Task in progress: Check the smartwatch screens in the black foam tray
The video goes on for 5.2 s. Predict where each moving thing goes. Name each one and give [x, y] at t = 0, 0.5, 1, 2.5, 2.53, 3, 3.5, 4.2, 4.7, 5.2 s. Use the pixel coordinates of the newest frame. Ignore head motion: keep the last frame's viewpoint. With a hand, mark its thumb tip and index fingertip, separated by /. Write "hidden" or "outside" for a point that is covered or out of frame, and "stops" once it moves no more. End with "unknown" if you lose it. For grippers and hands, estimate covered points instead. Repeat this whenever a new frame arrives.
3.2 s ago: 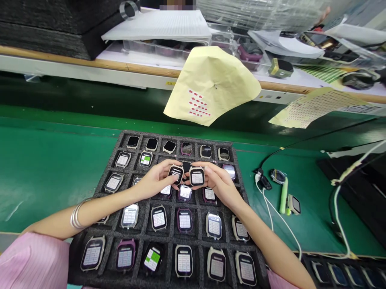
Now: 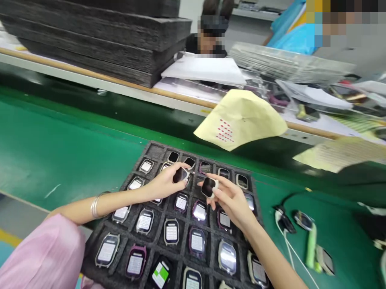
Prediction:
beige smartwatch: [181, 175] [183, 179] [183, 179] [182, 181] [182, 181] [187, 183] stops
left hand: [185, 181]/[191, 167] [188, 185]/[194, 172] [188, 185]/[194, 173] [187, 187]/[194, 175] [187, 187]/[194, 175] [189, 188]/[193, 175] [189, 188]/[194, 176] [194, 186]/[195, 178] [196, 185]/[195, 179] [194, 183]/[194, 177]
right hand: [212, 185]/[207, 173] [212, 191]/[206, 176] [212, 190]/[206, 176] [214, 192]/[207, 177] [214, 192]/[207, 177] [210, 191]/[203, 176] [210, 192]/[206, 173] [215, 186]/[206, 177] [213, 187]/[205, 178] [201, 196]/[200, 177]

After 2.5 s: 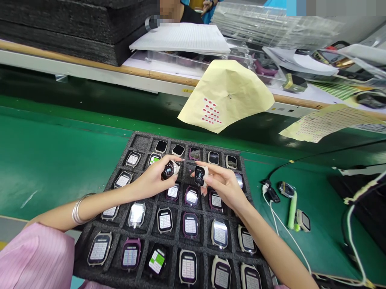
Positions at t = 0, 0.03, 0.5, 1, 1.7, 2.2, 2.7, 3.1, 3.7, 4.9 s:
beige smartwatch: [169, 169] [170, 169] [175, 171] [177, 172] [177, 173] [177, 173] [175, 171] [157, 150] [139, 141] [142, 142]
beige smartwatch: [200, 175] [200, 175] [197, 174] [201, 174] [201, 176] [200, 177] [194, 173] stops
beige smartwatch: [160, 147] [160, 147] [160, 147] [160, 147] [160, 147] [160, 147] [160, 147] [160, 147] [160, 147] [167, 153]
beige smartwatch: [178, 150] [178, 150] [178, 150] [178, 150] [178, 150] [178, 150] [178, 150] [178, 150] [178, 152] [191, 153]
left hand: [175, 175]/[182, 162] [175, 175]/[182, 162] [178, 175]/[182, 162] [178, 176]/[183, 163] [182, 174]/[184, 164] [184, 171]/[183, 166] [182, 170]/[182, 164] [163, 159]/[162, 141] [165, 145]/[161, 146] [177, 157]/[178, 145]
right hand: [203, 177]/[196, 162] [203, 177]/[196, 162] [199, 176]/[192, 162] [200, 177]/[195, 159] [204, 170]/[195, 162] [202, 171]/[194, 163] [192, 181]/[189, 162] [185, 162]/[180, 153] [173, 155]/[175, 153] [196, 152]/[189, 141]

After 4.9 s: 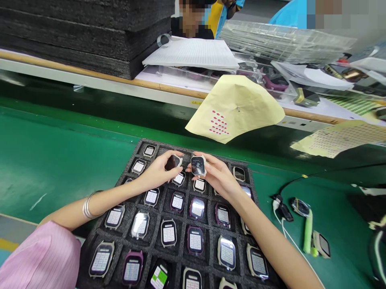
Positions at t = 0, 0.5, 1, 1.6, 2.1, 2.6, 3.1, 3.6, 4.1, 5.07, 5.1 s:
beige smartwatch: [173, 163] [174, 166] [173, 166] [174, 166] [173, 165] [176, 166] [177, 168] [178, 170] [176, 168] [171, 154] [172, 155]
beige smartwatch: [198, 165] [196, 168] [196, 168] [195, 168] [196, 167] [194, 170] [196, 171] [197, 173] [194, 169] [184, 159] [184, 159]
left hand: [182, 168]/[183, 156] [179, 171]/[184, 160] [178, 171]/[183, 160] [178, 173]/[184, 161] [178, 172]/[184, 160] [182, 174]/[183, 158] [177, 173]/[184, 159] [179, 175]/[185, 160] [183, 166]/[184, 159] [179, 166]/[176, 146] [179, 166]/[177, 146]
right hand: [202, 164]/[195, 152] [199, 169]/[194, 156] [199, 169]/[194, 156] [198, 170]/[192, 156] [199, 168]/[194, 156] [199, 168]/[192, 159] [197, 174]/[192, 160] [195, 173]/[193, 163] [190, 178]/[189, 158] [206, 165]/[204, 163] [205, 165]/[203, 163]

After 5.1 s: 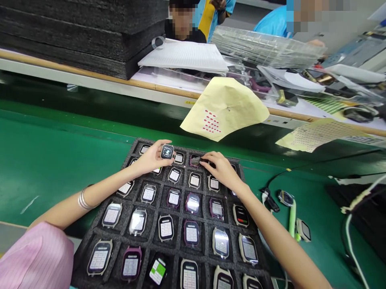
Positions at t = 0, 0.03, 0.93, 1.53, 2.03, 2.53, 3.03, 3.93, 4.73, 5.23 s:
beige smartwatch: [167, 152] [168, 152] [173, 165] [172, 168] [172, 170] [172, 171] [171, 168] [175, 168] [177, 172] [177, 172]
purple smartwatch: [195, 161] [195, 160] [194, 163] [195, 170] [195, 170] [195, 173] [195, 171] [194, 171] [195, 173] [195, 174]
left hand: [175, 163]/[172, 144] [176, 162]/[173, 144] [180, 173]/[179, 156] [181, 173]/[180, 161] [177, 174]/[180, 165] [177, 175]/[180, 165] [176, 173]/[180, 163] [177, 172]/[180, 159] [178, 177]/[182, 164] [180, 176]/[183, 164]
right hand: [201, 161]/[199, 160] [200, 162]/[198, 160] [199, 166]/[192, 151] [198, 174]/[191, 159] [197, 173]/[191, 159] [196, 174]/[189, 161] [196, 173]/[189, 160] [197, 173]/[189, 159] [194, 174]/[190, 160] [200, 167]/[192, 161]

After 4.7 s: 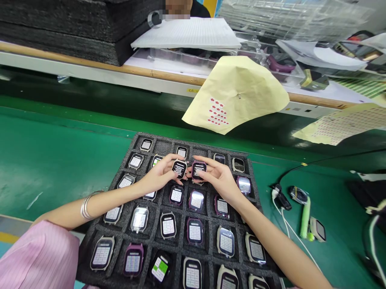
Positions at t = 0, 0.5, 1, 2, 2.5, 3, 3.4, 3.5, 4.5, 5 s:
beige smartwatch: [179, 169] [179, 169] [178, 168] [178, 166] [177, 168] [176, 171] [175, 174] [174, 174] [168, 175] [170, 174]
purple smartwatch: [198, 170] [199, 170] [197, 169] [199, 158] stops
beige smartwatch: [220, 159] [220, 159] [220, 159] [218, 159] [201, 172] [209, 193] [224, 200] [216, 192] [213, 187] [235, 209]
left hand: [180, 174]/[185, 160] [182, 173]/[185, 160] [184, 167]/[183, 160] [187, 171]/[184, 157] [187, 173]/[184, 159] unknown
right hand: [197, 172]/[193, 156] [204, 164]/[195, 157] [196, 175]/[193, 156] [215, 156]/[214, 156] [204, 171]/[194, 158] [207, 190]/[192, 178] [218, 198]/[199, 180] [217, 195]/[197, 175] [213, 191]/[195, 171] [223, 199]/[213, 188]

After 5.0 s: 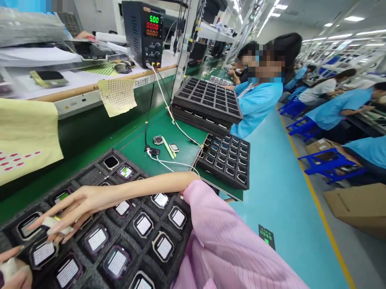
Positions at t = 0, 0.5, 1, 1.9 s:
beige smartwatch: [3, 272] [4, 266] [6, 261] [15, 254]
beige smartwatch: [55, 229] [42, 222] [39, 225] [53, 215]
right hand: [57, 226]/[46, 227] [41, 223]/[28, 217] [37, 225]/[25, 219] [50, 221]/[31, 209]

